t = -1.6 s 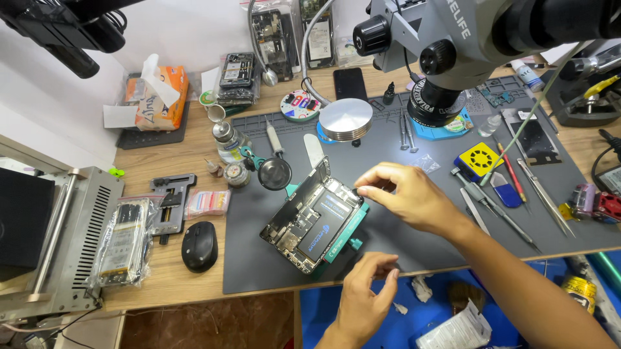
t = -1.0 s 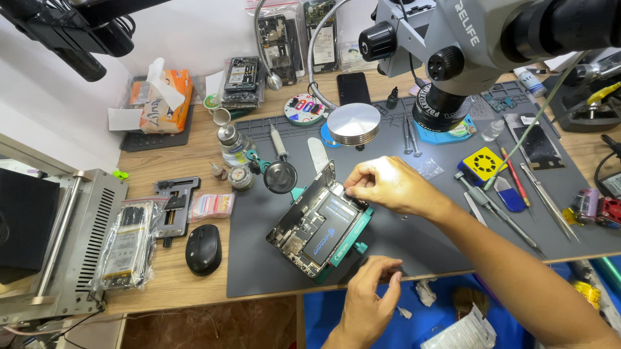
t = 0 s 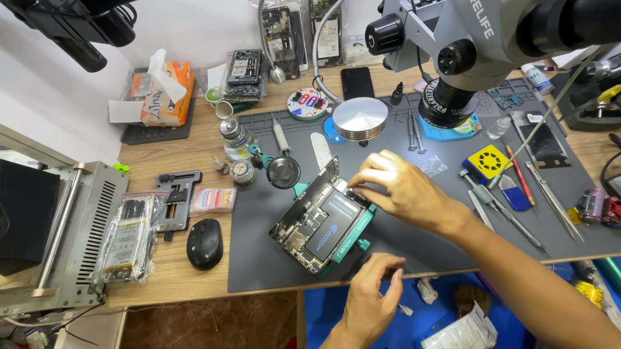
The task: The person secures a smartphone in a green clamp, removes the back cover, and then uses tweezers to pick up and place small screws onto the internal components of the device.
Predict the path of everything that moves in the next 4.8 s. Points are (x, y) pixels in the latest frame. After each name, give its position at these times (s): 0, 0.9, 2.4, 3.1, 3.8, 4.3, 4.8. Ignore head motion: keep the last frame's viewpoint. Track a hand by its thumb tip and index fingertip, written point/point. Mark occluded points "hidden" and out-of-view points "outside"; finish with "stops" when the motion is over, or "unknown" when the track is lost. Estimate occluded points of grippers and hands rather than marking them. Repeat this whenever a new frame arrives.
small dark phone component: (350, 188) (352, 187) (347, 190) (378, 178) (373, 177) (368, 178) (356, 188)
left hand: (398, 272)/(404, 263) (396, 272)/(403, 262) (395, 272)/(402, 262) (389, 248)/(381, 230) (378, 226)/(351, 207) (389, 230)/(352, 208) (386, 239)/(350, 208)
right hand: (356, 193)/(352, 187) (359, 186)/(352, 188) (351, 192)/(346, 188) (378, 175)/(377, 175) (379, 179)/(372, 174) (373, 185)/(365, 175) (363, 187)/(352, 186)

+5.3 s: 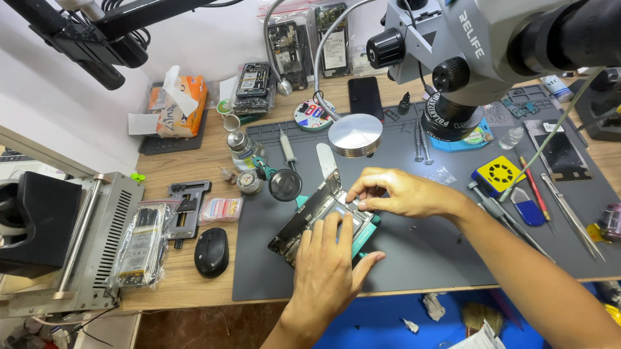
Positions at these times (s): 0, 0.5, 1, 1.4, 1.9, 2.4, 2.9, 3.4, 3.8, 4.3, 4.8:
left hand: (382, 254)/(349, 216) (385, 248)/(351, 209) (389, 249)/(352, 212) (389, 247)/(351, 212) (385, 245)/(353, 213) (386, 245)/(351, 212) (351, 216)/(347, 210) (423, 287)/(421, 284) (404, 275)/(407, 271) (398, 279)/(403, 272) (400, 277)/(402, 273)
right hand: (359, 204)/(348, 203) (379, 193)/(360, 200) (379, 207)/(360, 204) (393, 200)/(370, 197) (382, 217)/(362, 206) (377, 211)/(359, 202) (435, 207)/(420, 202) (403, 226)/(403, 223) (392, 212)/(399, 217) (426, 203)/(425, 202) (459, 214)/(453, 206)

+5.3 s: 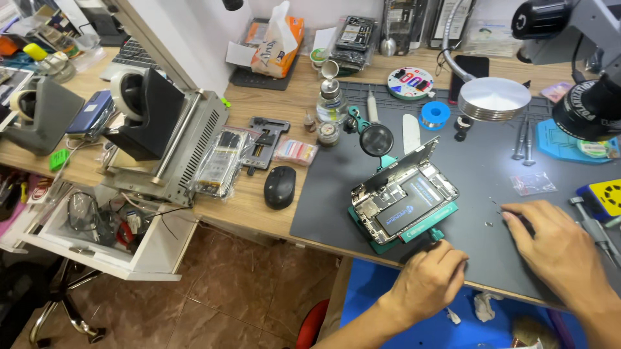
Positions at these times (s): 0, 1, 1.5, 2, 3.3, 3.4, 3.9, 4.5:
silver precision screwdriver: (529, 143) (529, 143) (535, 159) (541, 173) (561, 196) stops
gray precision screwdriver: (520, 140) (520, 140) (528, 157) (535, 173) (543, 221) (543, 221) (547, 223) (557, 228)
left hand: (463, 264)/(465, 259) (444, 265)/(451, 260) (459, 263)/(467, 258) (456, 265)/(464, 258) stops
right hand: (511, 221)/(506, 212) outside (500, 140)/(517, 136) (530, 188)/(554, 186) (540, 224)/(523, 232) (538, 224)/(521, 232) (535, 231)/(532, 235) (554, 210)/(567, 217)

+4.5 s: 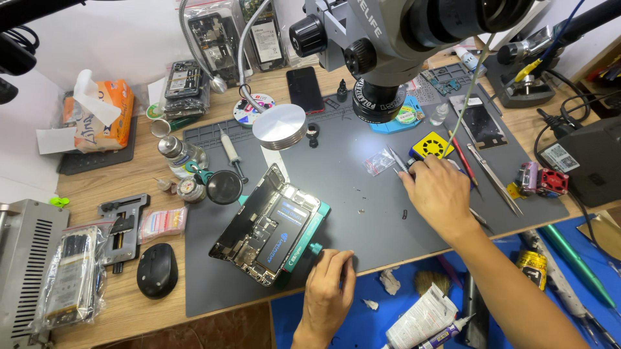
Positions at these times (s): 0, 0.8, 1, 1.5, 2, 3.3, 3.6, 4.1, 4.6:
silver precision screwdriver: (400, 162) (401, 178) (403, 173) (364, 183) (374, 188) (393, 192) (391, 197) (386, 215) (388, 199)
gray precision screwdriver: (394, 191) (401, 179) stops
left hand: (349, 262)/(352, 253) (349, 261)/(352, 253) (349, 261)/(352, 253) (349, 260)/(352, 252) (355, 260)/(360, 251) (355, 217)/(360, 220) stops
right hand: (405, 175)/(417, 175) (396, 182)/(393, 176) (398, 180)/(405, 154) (366, 187)/(383, 173) (381, 189)/(404, 174) (402, 187)/(427, 175) (399, 199)/(430, 186) (387, 229)/(409, 214) (393, 208)/(424, 188)

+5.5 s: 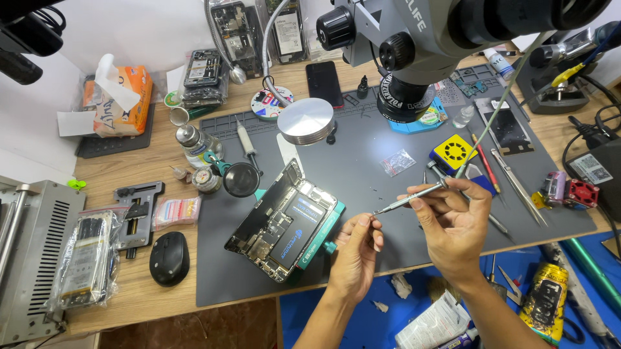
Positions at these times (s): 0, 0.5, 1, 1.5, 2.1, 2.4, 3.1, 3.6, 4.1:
silver precision screwdriver: (410, 199) (411, 202) (409, 209) (408, 204) (408, 201) (407, 201) (406, 209) (402, 213) (407, 207)
right hand: (416, 203)/(448, 185) (415, 210)/(452, 192) (408, 219)/(445, 204) (411, 213)/(440, 192) (411, 208)/(442, 185) (412, 208)/(440, 184) (404, 221)/(440, 202) (402, 224)/(432, 207) (407, 218)/(440, 199)

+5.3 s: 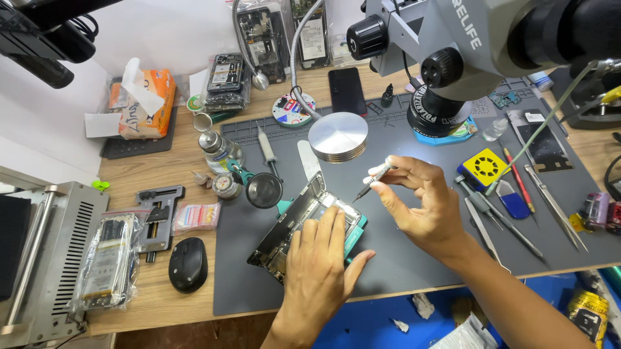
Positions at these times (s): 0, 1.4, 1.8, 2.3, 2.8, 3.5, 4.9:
silver precision screwdriver: (374, 179) (348, 186) (346, 188) (344, 191) (392, 180) (415, 185) (456, 223)
left hand: (371, 252)/(340, 212) (376, 255)/(341, 211) (376, 255)/(341, 210) (376, 255)/(341, 211) (373, 255)/(341, 216) (367, 249)/(348, 218) (403, 244)/(408, 243)
right hand: (376, 192)/(396, 161) (356, 193)/(361, 174) (354, 191)/(357, 176) (345, 198)/(354, 183) (395, 189)/(410, 159) (414, 193)/(427, 170) (458, 229)/(493, 206)

